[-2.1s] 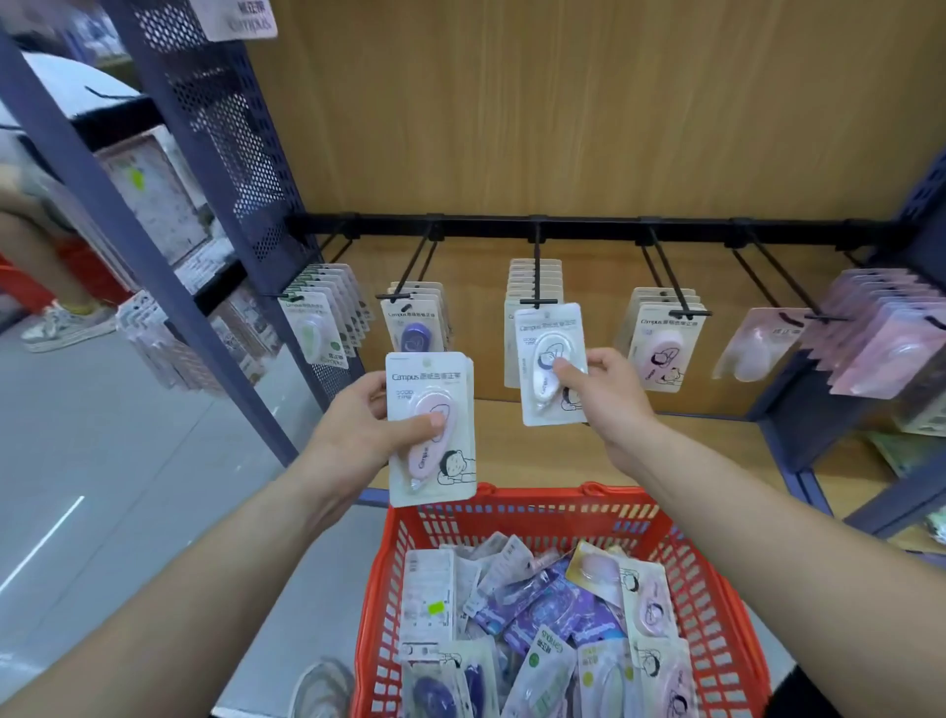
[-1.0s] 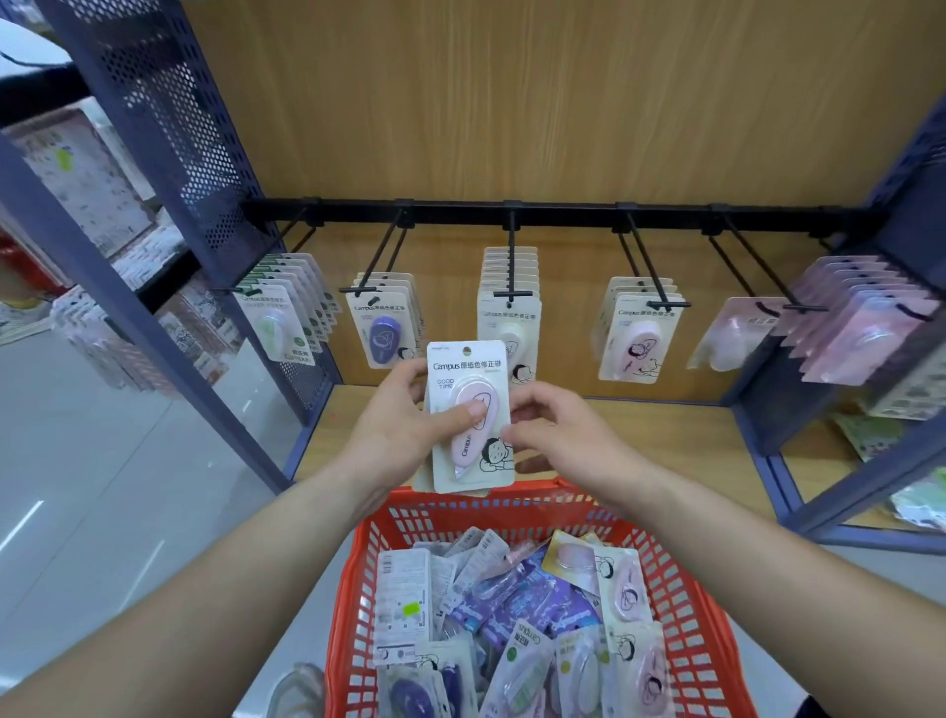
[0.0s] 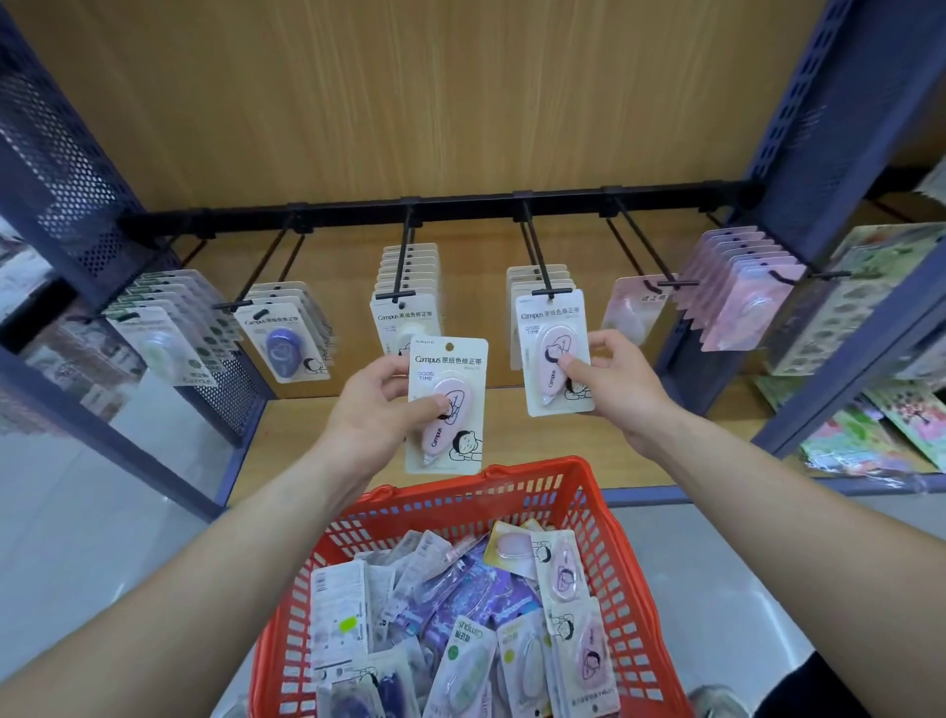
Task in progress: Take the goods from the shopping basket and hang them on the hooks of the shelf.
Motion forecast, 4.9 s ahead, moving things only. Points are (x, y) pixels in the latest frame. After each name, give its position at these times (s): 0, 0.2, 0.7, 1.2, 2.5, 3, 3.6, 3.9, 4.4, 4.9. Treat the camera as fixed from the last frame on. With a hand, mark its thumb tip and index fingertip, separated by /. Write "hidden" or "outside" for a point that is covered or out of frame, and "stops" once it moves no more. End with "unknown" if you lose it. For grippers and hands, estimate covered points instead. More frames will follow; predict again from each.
pink correction tape pack with cartoon: (554, 352) (551, 345) (548, 326) hidden hidden hidden hidden hidden hidden hidden
pink correction tape pack with cartoon: (446, 404) (448, 407) (504, 367) (530, 341) (548, 326) stops
purple correction tape pack: (485, 595) (485, 595) (485, 595) (485, 595) (485, 595) (485, 595) (462, 592) (464, 592) (548, 536) (541, 598)
purple correction tape pack: hidden hidden hidden hidden hidden hidden hidden hidden (528, 571) (522, 594)
left hand: (446, 406)/(437, 374) (448, 408)/(439, 378) (507, 367)/(501, 338) (538, 340)/(528, 315) (434, 587)/(417, 551) (430, 618)/(416, 584) (442, 605)/(447, 597) (455, 617)/(443, 602) (442, 596)/(448, 585) (479, 568)/(467, 535)
right hand: (561, 353)/(569, 346) (561, 342)/(568, 336) (573, 365)/(587, 348) (606, 390)/(613, 376) (558, 563)/(565, 543) (490, 604)/(501, 585) (463, 571)/(485, 583) (454, 601)/(464, 588) (544, 536)/(563, 521) (543, 591)/(560, 581)

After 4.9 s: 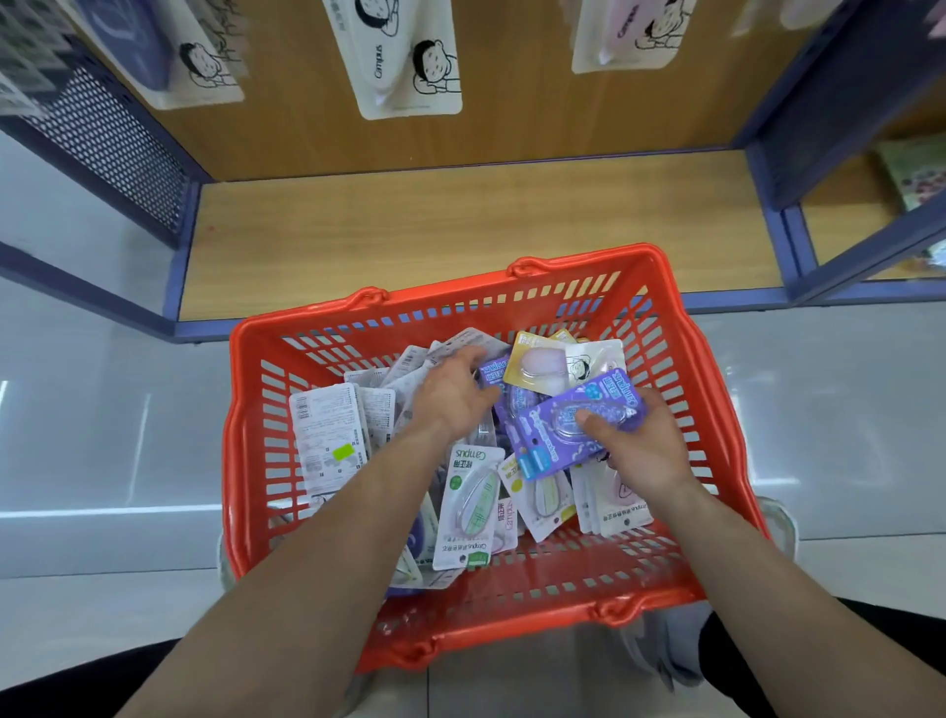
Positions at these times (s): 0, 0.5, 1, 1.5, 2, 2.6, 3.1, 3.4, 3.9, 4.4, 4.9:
purple correction tape pack: (579, 420) (572, 425) (593, 372) (536, 394) (552, 427) (525, 241) (614, 90) outside hidden hidden hidden
purple correction tape pack: (555, 417) (546, 442) (536, 423) (493, 407) (421, 380) (420, 234) (387, 81) hidden hidden hidden hidden
purple correction tape pack: (507, 388) (514, 395) (447, 369) (343, 399) hidden hidden hidden hidden hidden hidden hidden
left hand: (500, 388)/(483, 350) (495, 388)/(493, 378) (407, 376)/(432, 308) (511, 443)/(396, 340) (501, 447)/(477, 299) (479, 266)/(434, 201) (457, 172)/(388, 80) outside unknown
right hand: (581, 413)/(602, 401) (572, 424)/(592, 399) (596, 370)/(606, 331) (568, 366)/(566, 335) (549, 439)/(516, 312) (534, 229)/(508, 217) (604, 117)/(593, 122) (697, 113)/(716, 8) unknown

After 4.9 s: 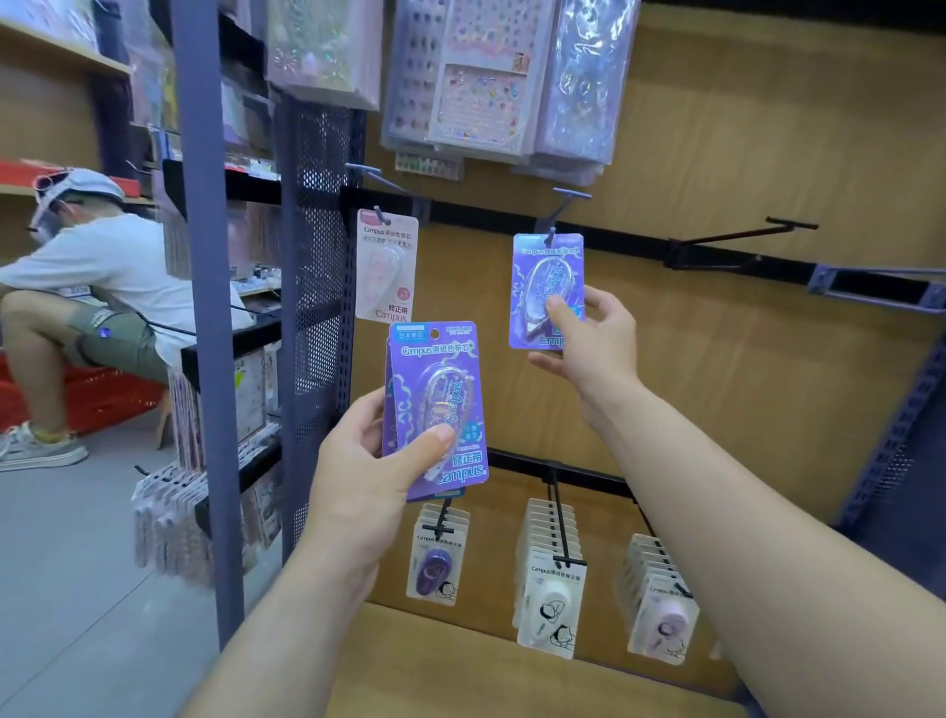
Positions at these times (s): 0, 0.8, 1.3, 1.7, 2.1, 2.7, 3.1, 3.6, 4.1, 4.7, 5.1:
purple correction tape pack: (547, 292) (547, 251) (547, 251) hidden hidden hidden hidden hidden hidden hidden hidden
purple correction tape pack: (438, 407) (536, 336) (546, 288) (547, 294) (570, 296) (570, 296) (570, 296) (570, 296) (570, 296) (570, 296) hidden
purple correction tape pack: (390, 412) (421, 431) (425, 430) (433, 431) (501, 346) (563, 285) (630, 402) (647, 401) (555, 288) (556, 289) (557, 269)
left hand: (451, 431)/(426, 391) (426, 432)/(417, 410) (429, 431)/(417, 411) (432, 432)/(418, 413) (493, 357)/(481, 332) (542, 272)/(527, 245) (599, 399)/(578, 366) (601, 390)/(556, 352) (543, 261)/(530, 240) (531, 296)/(479, 265) (490, 652)/(470, 597)
right hand: (554, 297)/(570, 292) (539, 346)/(548, 351) (557, 289)/(570, 297) (549, 302)/(565, 310) (618, 462)/(622, 443) (643, 468)/(641, 451) (657, 419)/(667, 367) (639, 424)/(676, 414) (648, 440)/(657, 419) (640, 463)/(653, 424) (610, 598)/(616, 549)

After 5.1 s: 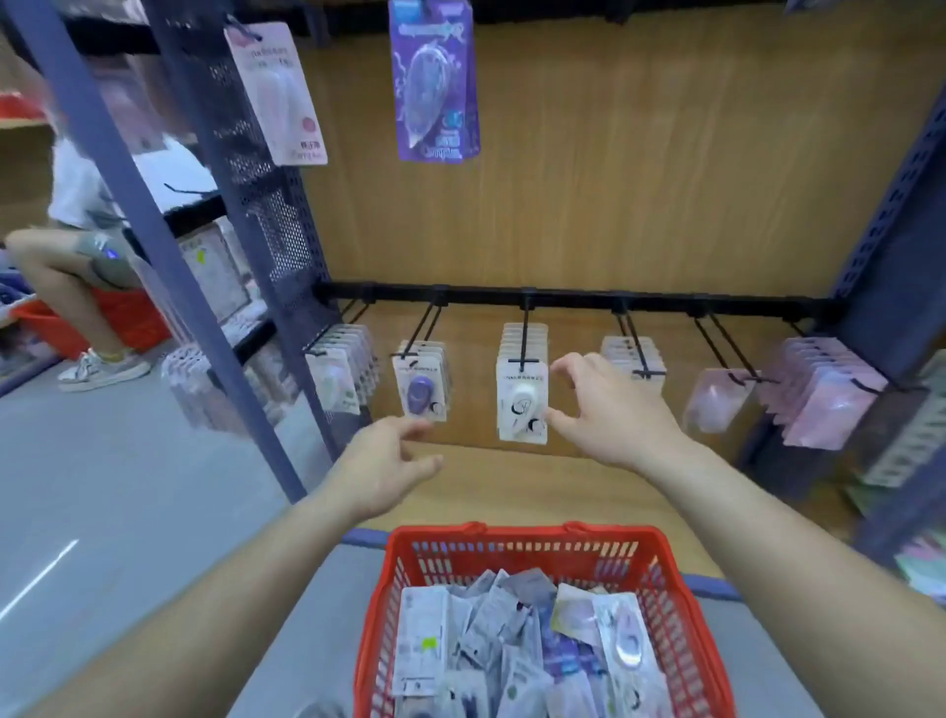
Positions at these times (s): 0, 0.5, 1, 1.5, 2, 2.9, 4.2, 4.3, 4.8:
white and blue correction tape pack: hidden hidden hidden (517, 661) (520, 650) (571, 659) (605, 682) (612, 692) (624, 669)
white and blue correction tape pack: hidden hidden hidden hidden hidden hidden outside outside (538, 684)
pink and yellow correction tape pack: hidden hidden hidden (559, 643) (560, 642) (598, 690) (640, 668) (645, 672) (664, 656)
left hand: (442, 461)/(429, 426) (479, 686)/(463, 647) (491, 646)/(476, 604) (517, 693)/(514, 648) (521, 668)/(510, 646) (580, 657)/(562, 640) (552, 707)/(548, 673) outside/(554, 690) (559, 675)/(533, 627)
right hand: (539, 405)/(552, 366) (556, 698)/(564, 667) (529, 661)/(530, 642) (532, 660)/(541, 695) (523, 659)/(534, 686) (590, 664)/(590, 643) (613, 659)/(622, 655) (616, 665)/(625, 659) (631, 645)/(637, 637)

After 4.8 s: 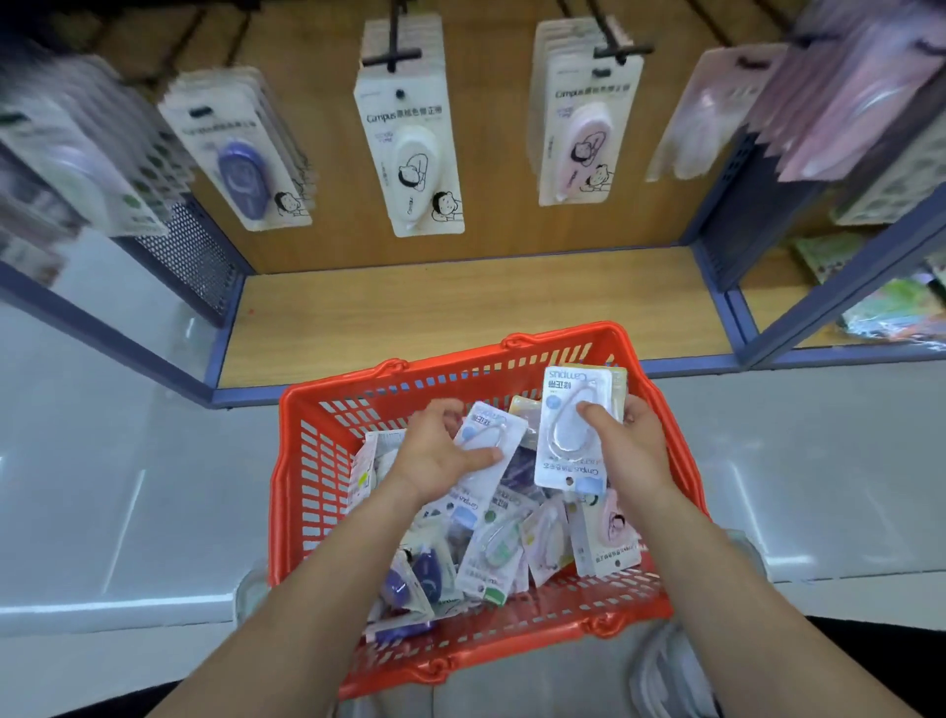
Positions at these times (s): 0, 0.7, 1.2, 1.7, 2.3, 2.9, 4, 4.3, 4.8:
white and blue correction tape pack: (573, 429) (627, 410) (554, 375) (521, 435) (459, 389) (341, 171) hidden hidden hidden
white and blue correction tape pack: (479, 462) (533, 446) (461, 375) (485, 382) (473, 338) (472, 101) hidden hidden hidden
pink and yellow correction tape pack: (616, 407) (660, 403) (569, 420) hidden hidden (365, 249) hidden hidden hidden
left hand: (501, 450)/(467, 409) (509, 357)/(504, 286) (467, 328)/(458, 281) (513, 359)/(493, 314) (474, 342)/(397, 243) (400, 80)/(315, 64) unknown
right hand: (581, 404)/(587, 395) (603, 336)/(584, 308) (516, 311)/(536, 256) (512, 345)/(530, 290) (499, 393)/(526, 310) (472, 214)/(467, 161) unknown

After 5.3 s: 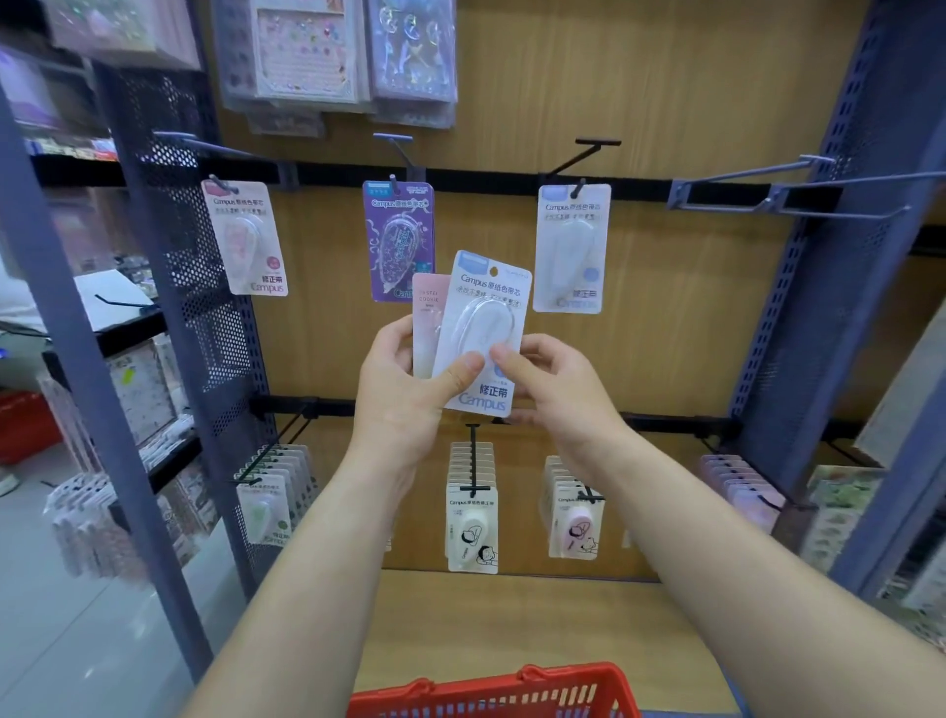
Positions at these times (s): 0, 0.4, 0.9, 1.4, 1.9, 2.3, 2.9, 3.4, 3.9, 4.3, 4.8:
white and blue correction tape pack: (482, 333) (565, 255) (575, 247) (573, 249) (573, 249) (573, 249) (573, 249) (573, 249) (573, 249) hidden hidden
pink and yellow correction tape pack: (429, 323) (453, 344) (454, 345) (503, 383) (468, 489) (324, 440) (464, 548) (665, 581) (672, 546) (672, 550) (670, 543)
left hand: (484, 359)/(439, 317) (455, 358)/(436, 312) (458, 357)/(437, 313) (498, 402)/(486, 363) (464, 509)/(449, 469) (316, 457)/(303, 419) (456, 568)/(450, 534) (657, 593)/(649, 564) (672, 551)/(657, 526) (670, 556)/(658, 531) (666, 546)/(654, 521)
right hand: (493, 347)/(492, 358) (578, 258)/(575, 256) (587, 244)/(587, 241) (615, 362)/(617, 354) (552, 513)/(554, 506) (429, 474)/(430, 470) (542, 524)/(542, 522) (748, 618)/(749, 616) (765, 619)/(763, 616) (753, 619)/(750, 613) (739, 618)/(736, 614)

